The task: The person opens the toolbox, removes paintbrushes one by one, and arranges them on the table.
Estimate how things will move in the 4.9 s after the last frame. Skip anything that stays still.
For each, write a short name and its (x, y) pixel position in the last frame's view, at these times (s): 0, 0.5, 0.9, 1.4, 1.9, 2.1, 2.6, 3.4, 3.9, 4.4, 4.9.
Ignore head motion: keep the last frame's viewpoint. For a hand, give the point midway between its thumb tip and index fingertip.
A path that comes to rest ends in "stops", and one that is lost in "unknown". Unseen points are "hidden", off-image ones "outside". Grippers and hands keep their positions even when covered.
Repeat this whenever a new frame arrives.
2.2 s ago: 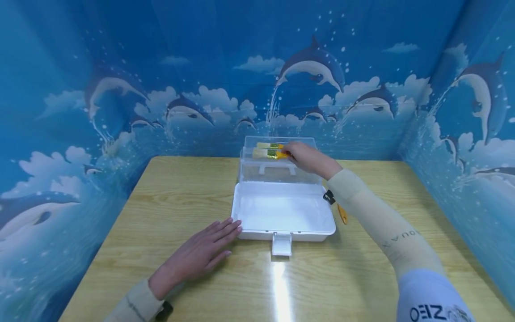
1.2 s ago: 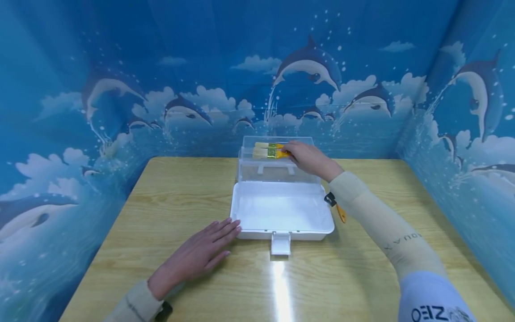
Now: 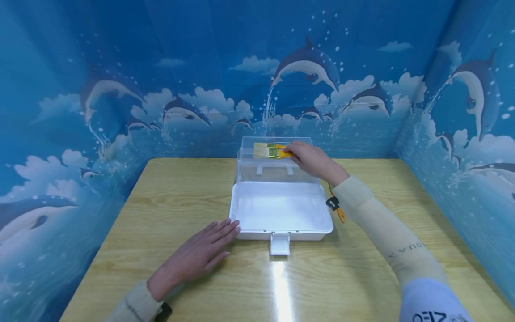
wide paintbrush with orange handle: (280, 153) (282, 154) (284, 155) (287, 156) (291, 157) (292, 158) (299, 157) (311, 160) (317, 164) (322, 165) (330, 167)
right hand: (285, 157) (288, 157) (290, 158) (293, 159) (296, 160) (297, 161) (306, 161) (316, 165) (323, 168) (328, 169) (335, 171)

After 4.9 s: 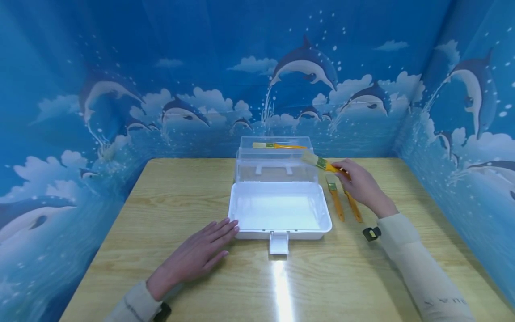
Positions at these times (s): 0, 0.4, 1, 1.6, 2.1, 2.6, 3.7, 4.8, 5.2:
wide paintbrush with orange handle: (328, 166) (335, 168) (343, 172) (351, 176) (354, 180) (359, 180) (365, 184) (368, 191) (368, 193)
right hand: (333, 170) (340, 173) (348, 176) (355, 181) (359, 184) (363, 186) (368, 190) (373, 196) (373, 197)

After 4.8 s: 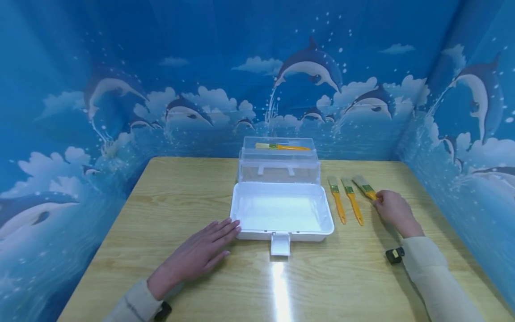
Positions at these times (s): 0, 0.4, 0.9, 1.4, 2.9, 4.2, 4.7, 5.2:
right hand: (375, 199) (375, 200) (375, 202) (374, 202) (372, 204) (337, 190) (319, 177) (307, 171)

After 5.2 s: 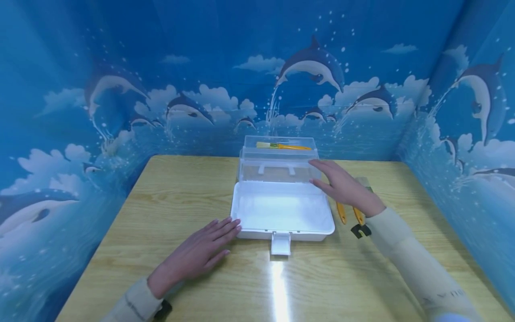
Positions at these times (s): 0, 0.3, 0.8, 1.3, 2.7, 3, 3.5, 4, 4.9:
right hand: (308, 171) (305, 165) (297, 158) (292, 154) (291, 144) (289, 144) stops

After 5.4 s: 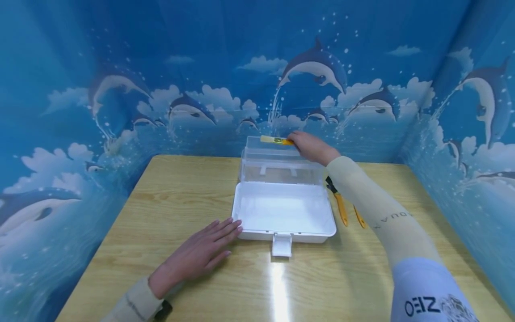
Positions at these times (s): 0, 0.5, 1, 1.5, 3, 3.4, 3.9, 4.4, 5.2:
narrow paintbrush with orange handle: (286, 141) (286, 139) (291, 137) (300, 139) (314, 150) (319, 153) (326, 156) (334, 159) (346, 165)
right hand: (288, 145) (288, 143) (293, 140) (302, 142) (318, 153) (322, 157) (330, 159) (339, 162) (350, 168)

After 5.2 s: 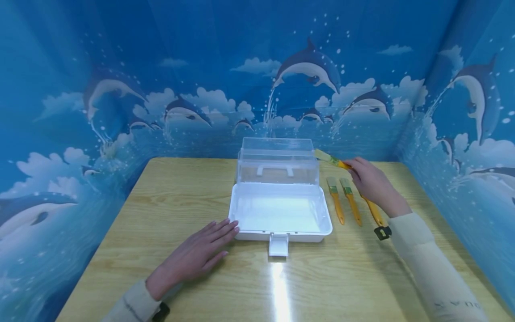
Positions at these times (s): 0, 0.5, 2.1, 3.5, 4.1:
narrow paintbrush with orange handle: (341, 165) (347, 167) (370, 177) (388, 191) (391, 196)
right hand: (345, 167) (352, 171) (373, 181) (390, 194) (393, 198)

